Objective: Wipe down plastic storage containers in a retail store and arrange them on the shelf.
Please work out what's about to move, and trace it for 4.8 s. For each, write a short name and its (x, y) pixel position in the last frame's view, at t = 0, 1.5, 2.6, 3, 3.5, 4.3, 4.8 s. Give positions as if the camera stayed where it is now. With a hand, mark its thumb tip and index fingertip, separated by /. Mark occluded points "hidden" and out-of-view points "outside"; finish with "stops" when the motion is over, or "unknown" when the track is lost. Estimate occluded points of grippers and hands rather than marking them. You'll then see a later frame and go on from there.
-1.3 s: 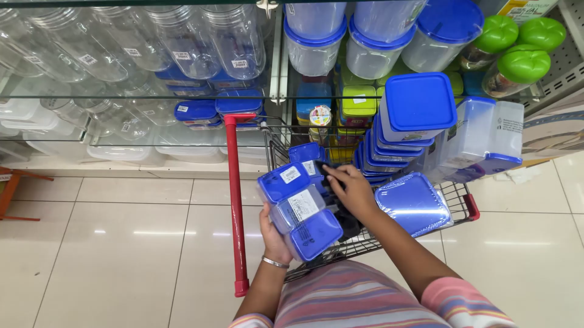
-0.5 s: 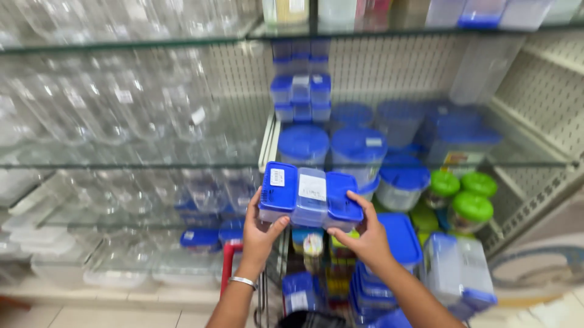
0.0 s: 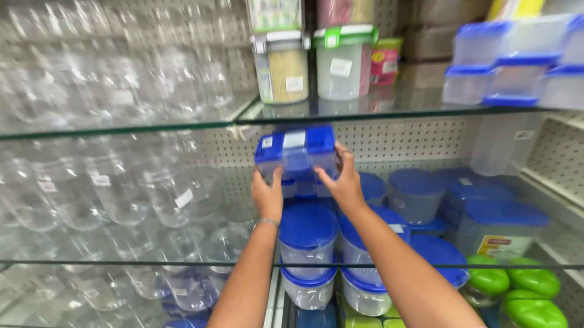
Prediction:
left hand: (280, 168)/(260, 165) outside outside outside outside outside outside
right hand: (316, 170)/(338, 144) outside outside outside outside outside outside

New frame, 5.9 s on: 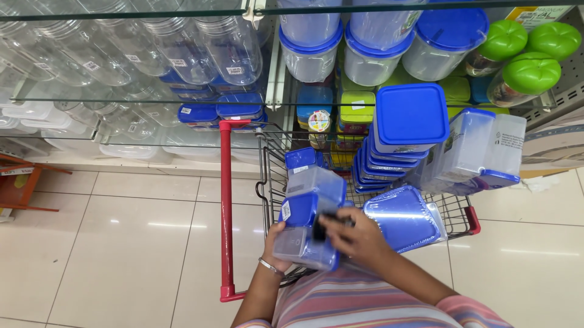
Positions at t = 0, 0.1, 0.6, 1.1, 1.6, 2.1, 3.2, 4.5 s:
three-pack of small blue-lidded containers: (310, 219) (309, 222) (310, 220) (321, 222) (311, 223) (312, 230) (299, 199) (301, 212)
dark plaid cloth: (328, 226) (341, 203) (336, 194) (350, 186) (331, 200) (335, 195) (309, 238) (333, 222)
left hand: (274, 216)/(301, 214) (284, 224)/(304, 218) (286, 223)/(306, 217) (297, 220)/(313, 212) (289, 223)/(308, 218) (284, 237)/(303, 222) (274, 217)/(289, 199) (275, 218)/(299, 201)
right hand: (332, 236)/(320, 220) (337, 205)/(333, 186) (334, 196)/(328, 179) (346, 183)/(344, 168) (329, 211)/(322, 195) (330, 203)/(328, 185) (312, 248)/(299, 235) (335, 198)/(332, 182)

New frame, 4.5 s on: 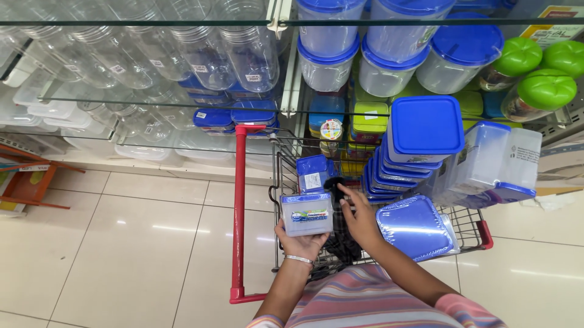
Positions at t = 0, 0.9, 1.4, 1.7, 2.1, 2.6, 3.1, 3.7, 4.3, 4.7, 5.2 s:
three-pack of small blue-lidded containers: (307, 214) (321, 130) (328, 82) (329, 97) (319, 107) (322, 140) (333, 178) (348, 104) outside outside outside
dark plaid cloth: (339, 223) (338, 205) stops
left hand: (281, 219)/(304, 203) (251, 164)/(297, 148) (328, 89)/(296, 78) (313, 99)/(289, 89) (300, 114)/(283, 114) (279, 163)/(273, 150) (303, 216)/(281, 184) (317, 149)/(280, 120) outside outside outside
right hand: (341, 201)/(339, 185) (386, 148)/(390, 141) (325, 88)/(338, 69) (350, 99)/(367, 93) (347, 108)/(354, 102) (371, 137)/(373, 132) (382, 209)/(387, 174) (396, 144)/(424, 104) outside outside outside

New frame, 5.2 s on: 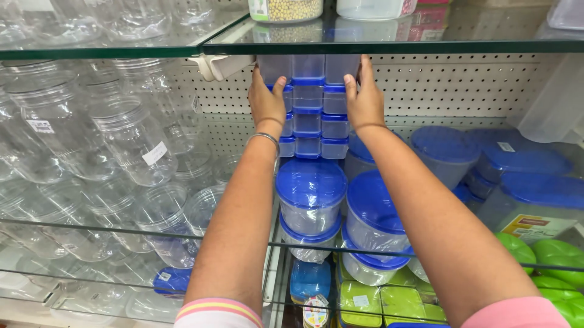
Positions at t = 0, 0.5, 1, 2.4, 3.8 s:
left hand: (285, 79)/(257, 64) (302, 215)/(300, 182) outside outside outside
right hand: (347, 74)/(366, 51) (310, 205)/(303, 174) outside outside outside

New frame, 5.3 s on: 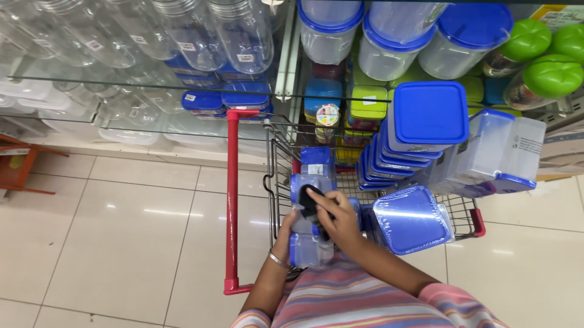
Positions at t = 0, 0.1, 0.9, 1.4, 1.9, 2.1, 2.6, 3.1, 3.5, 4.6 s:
three-pack of small blue-lidded containers: (310, 221) (307, 225) (302, 211) (289, 206) (298, 213) (307, 225) (301, 212) (306, 203) (317, 198) outside
dark plaid cloth: (313, 208) (330, 207) (321, 199) (308, 235) (325, 219) (335, 202) (328, 203) (333, 197) (331, 177) (331, 177)
left hand: (293, 209)/(314, 210) (287, 214)/(309, 211) (276, 204)/(297, 195) (254, 205)/(282, 192) (258, 202)/(301, 195) (290, 217)/(308, 210) (281, 204)/(299, 198) (286, 190)/(304, 189) (303, 197)/(293, 173) (319, 6)/outside
right hand: (318, 206)/(311, 189) (327, 205)/(322, 189) (318, 211)/(311, 198) (311, 245)/(300, 231) (324, 224)/(319, 203) (328, 194)/(325, 175) (317, 187)/(313, 172) (338, 182)/(329, 177) (336, 206)/(331, 193) outside

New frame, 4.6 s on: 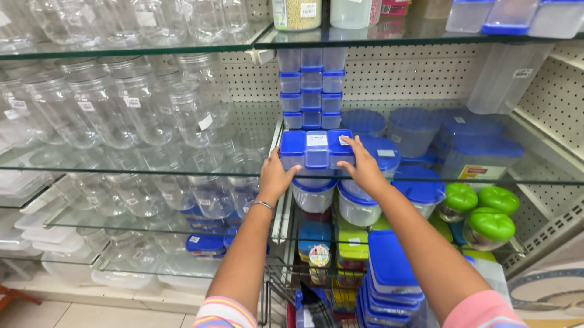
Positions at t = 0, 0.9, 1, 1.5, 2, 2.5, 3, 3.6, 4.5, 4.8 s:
three-pack of small blue-lidded containers: (317, 150) (314, 135) (314, 135) (313, 133) hidden hidden hidden hidden hidden hidden
three-pack of small blue-lidded containers: hidden hidden hidden hidden hidden outside outside (302, 303) outside outside
dark plaid cloth: (317, 308) (317, 308) (317, 308) (317, 308) (320, 327) (317, 320) (318, 320) (317, 308) outside outside
left hand: (300, 167)/(277, 147) (298, 162)/(283, 142) (298, 162)/(283, 142) (295, 167)/(288, 154) (298, 323)/(290, 303) outside/(297, 325) (309, 321)/outside (298, 312)/(281, 309) outside outside
right hand: (338, 165)/(345, 137) (347, 155)/(351, 141) (346, 155)/(351, 141) (338, 171)/(336, 159) (318, 318)/(331, 296) (310, 308)/(337, 296) (312, 319)/(325, 325) (325, 321)/(338, 302) outside (324, 327)/(312, 306)

